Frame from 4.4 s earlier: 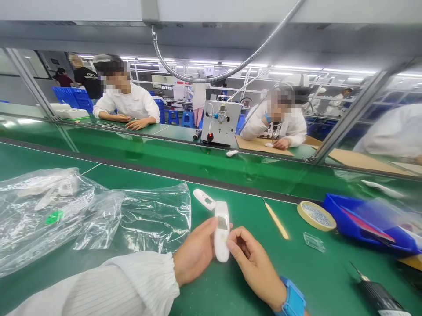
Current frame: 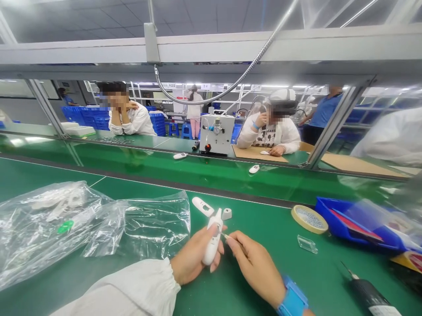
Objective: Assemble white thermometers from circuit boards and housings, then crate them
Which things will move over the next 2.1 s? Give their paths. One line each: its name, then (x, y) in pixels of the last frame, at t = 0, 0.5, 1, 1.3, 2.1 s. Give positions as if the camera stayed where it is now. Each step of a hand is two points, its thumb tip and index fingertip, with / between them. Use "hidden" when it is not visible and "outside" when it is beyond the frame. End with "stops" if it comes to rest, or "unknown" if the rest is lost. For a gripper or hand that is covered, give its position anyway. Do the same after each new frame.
white thermometer body: (213, 238) (212, 238) (216, 243) (217, 247) (209, 234)
yellow pry stick: (228, 237) (226, 238) (229, 238) (232, 239) (236, 240)
left hand: (216, 221)/(224, 225) (216, 221)/(225, 225) (223, 229)/(228, 238) (222, 227)/(230, 239) (212, 219)/(217, 232)
right hand: (228, 237)/(228, 250) (228, 237)/(228, 251) (225, 237)/(235, 258) (223, 238)/(234, 261) (231, 237)/(240, 248)

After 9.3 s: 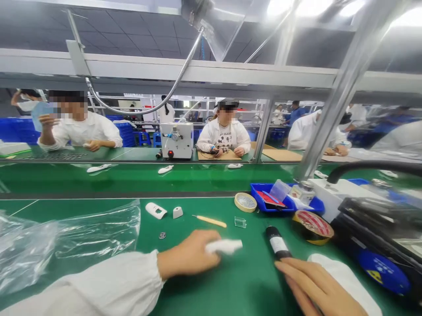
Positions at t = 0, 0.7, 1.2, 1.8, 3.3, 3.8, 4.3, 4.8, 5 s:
white thermometer body: (221, 248) (186, 260) (205, 238) (170, 248) (173, 243) (145, 237) (149, 240) stops
black electric screwdriver: (280, 248) (267, 246) stops
left hand: (220, 256)/(225, 247) (153, 242)/(158, 231) (153, 247)/(159, 236) (158, 241)/(169, 233) (143, 226)/(157, 224) (149, 234)/(151, 218) (154, 254)/(158, 233) (155, 257)/(159, 227) (149, 249)/(155, 227)
right hand: (276, 284)/(263, 262) (197, 260)/(203, 262) (194, 256)/(200, 257) (169, 258)/(181, 258) (172, 255)/(183, 254) (151, 231)/(156, 228) (155, 239)/(148, 231) (157, 243)/(151, 236) (154, 242)/(150, 235)

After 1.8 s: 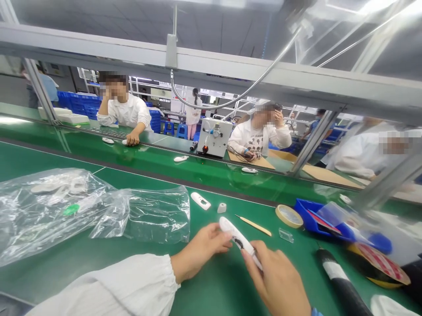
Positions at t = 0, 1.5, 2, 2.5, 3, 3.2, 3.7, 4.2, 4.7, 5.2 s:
white thermometer body: (240, 241) (242, 238) (215, 224) (222, 229) (224, 231) (224, 231) (221, 232) (221, 231) (221, 231) (213, 230)
left hand: (231, 231)/(232, 227) (213, 213)/(218, 215) (221, 223)/(215, 208) (228, 242)/(228, 224) (228, 245)/(228, 219) (224, 237)/(228, 218) (222, 227)/(221, 219) (220, 229)/(219, 217) (221, 227)/(226, 215) (212, 204)/(212, 210)
right hand: (246, 251)/(249, 253) (248, 249)/(249, 250) (225, 221)/(223, 218) (229, 229)/(223, 220) (231, 233)/(227, 226) (229, 232)/(227, 225) (227, 228)/(230, 219) (226, 227)/(230, 220) (226, 225)/(232, 220) (220, 243)/(216, 230)

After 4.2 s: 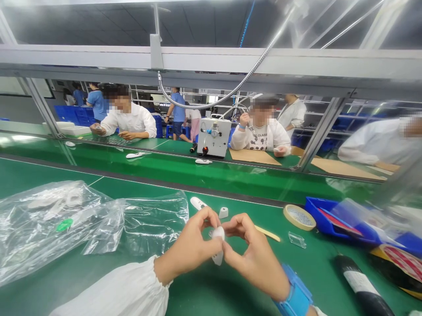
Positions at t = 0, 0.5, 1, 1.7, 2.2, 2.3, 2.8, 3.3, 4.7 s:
white thermometer body: (218, 244) (218, 244) (211, 241) (317, 265) (250, 271) (248, 256) (219, 244) (222, 247) (223, 248)
left hand: (217, 241)/(215, 228) (219, 238)/(223, 224) (207, 212)/(209, 218) (209, 220)/(215, 226) (209, 220)/(215, 228) (215, 227)/(222, 230) (223, 242)/(220, 219) (228, 249)/(226, 226) (225, 245)/(227, 225)
right hand: (223, 239)/(227, 231) (223, 236)/(230, 231) (219, 256)/(214, 240) (301, 279)/(290, 267) (265, 279)/(265, 281) (256, 275)/(254, 267) (222, 248)/(223, 235) (224, 258)/(220, 238) (225, 261)/(218, 237)

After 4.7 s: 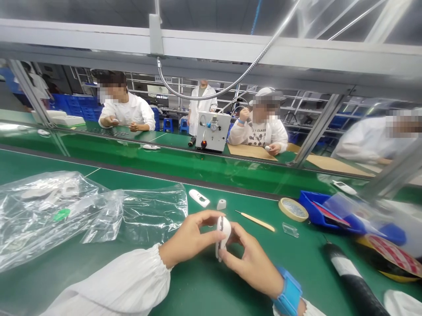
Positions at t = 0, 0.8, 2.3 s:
left hand: (225, 234)/(226, 215) (229, 244)/(232, 225) (218, 223)/(223, 213)
right hand: (223, 248)/(217, 226) (220, 250)/(227, 234) (239, 258)/(231, 254)

